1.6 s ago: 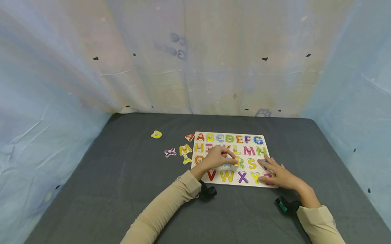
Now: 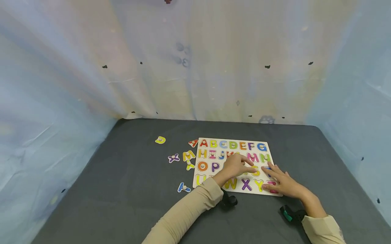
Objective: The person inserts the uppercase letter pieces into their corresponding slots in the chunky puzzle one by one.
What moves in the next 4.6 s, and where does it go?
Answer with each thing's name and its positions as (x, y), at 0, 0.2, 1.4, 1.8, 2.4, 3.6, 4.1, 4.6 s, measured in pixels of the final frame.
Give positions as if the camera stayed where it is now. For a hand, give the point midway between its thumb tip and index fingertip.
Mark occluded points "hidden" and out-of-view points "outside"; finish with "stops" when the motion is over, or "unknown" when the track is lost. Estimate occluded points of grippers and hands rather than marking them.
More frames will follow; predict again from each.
blue letter T piece: (184, 188) (184, 188) (184, 187) (185, 187) (185, 188) (209, 165) (227, 161) (245, 159)
left hand: (252, 169) (242, 167) (182, 188) (181, 190) (181, 190) (206, 168) (224, 164) (243, 162)
right hand: (260, 179) (261, 179) (260, 178) (261, 177) (266, 175) stops

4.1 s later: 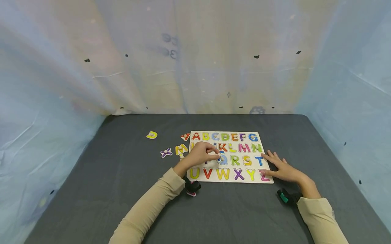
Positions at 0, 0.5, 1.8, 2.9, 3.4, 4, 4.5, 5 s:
blue letter T piece: (220, 153) (237, 151) (260, 160) stops
left hand: (217, 157) (235, 154) (259, 160) (253, 158) (221, 151) (173, 134) (151, 128) (148, 132)

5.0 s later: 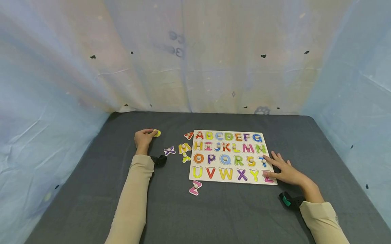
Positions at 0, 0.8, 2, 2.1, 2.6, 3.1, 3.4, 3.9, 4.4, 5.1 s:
yellow letter U piece: (156, 134) (158, 133) (182, 146) (185, 148) (192, 162) (197, 172) stops
left hand: (151, 130) (153, 133) (179, 146) (181, 149) (189, 163) (195, 173) (194, 171) (193, 164) (193, 164) (185, 135)

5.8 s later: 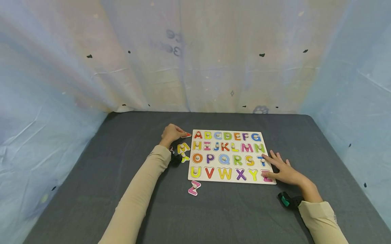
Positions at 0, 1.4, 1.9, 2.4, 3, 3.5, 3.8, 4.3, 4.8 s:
red letter V piece: (186, 135) (205, 163) (209, 171) stops
yellow letter W piece: (183, 148) (183, 148) (183, 148) (183, 148) (183, 148) (184, 148) (183, 147) (190, 147) (206, 158)
left hand: (182, 135) (202, 164) (207, 172) (198, 161) (179, 147) (181, 146) (179, 145) (186, 149) (202, 158)

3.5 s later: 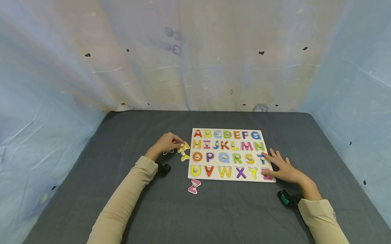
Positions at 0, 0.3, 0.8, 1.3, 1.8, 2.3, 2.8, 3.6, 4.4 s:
yellow letter W piece: (184, 146) (182, 145) (190, 146) (205, 157) (222, 171) (224, 172) stops
left hand: (180, 145) (179, 144) (185, 147) (202, 157) (218, 170) (218, 173) (222, 174) (187, 150) (164, 150)

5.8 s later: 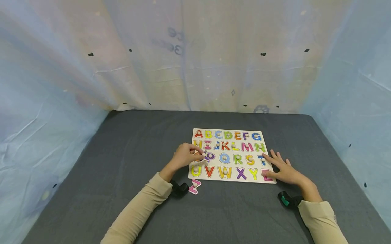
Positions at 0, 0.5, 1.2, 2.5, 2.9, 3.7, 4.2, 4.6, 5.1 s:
purple letter X piece: (204, 156) (231, 165) (241, 174) stops
yellow letter Y piece: (185, 157) (185, 157) (185, 157) (185, 157) (185, 156) (185, 153) (204, 158) (220, 165) (245, 171)
left hand: (202, 156) (228, 167) (239, 175) (189, 154) (183, 155) (182, 155) (200, 160) (217, 166) (243, 173)

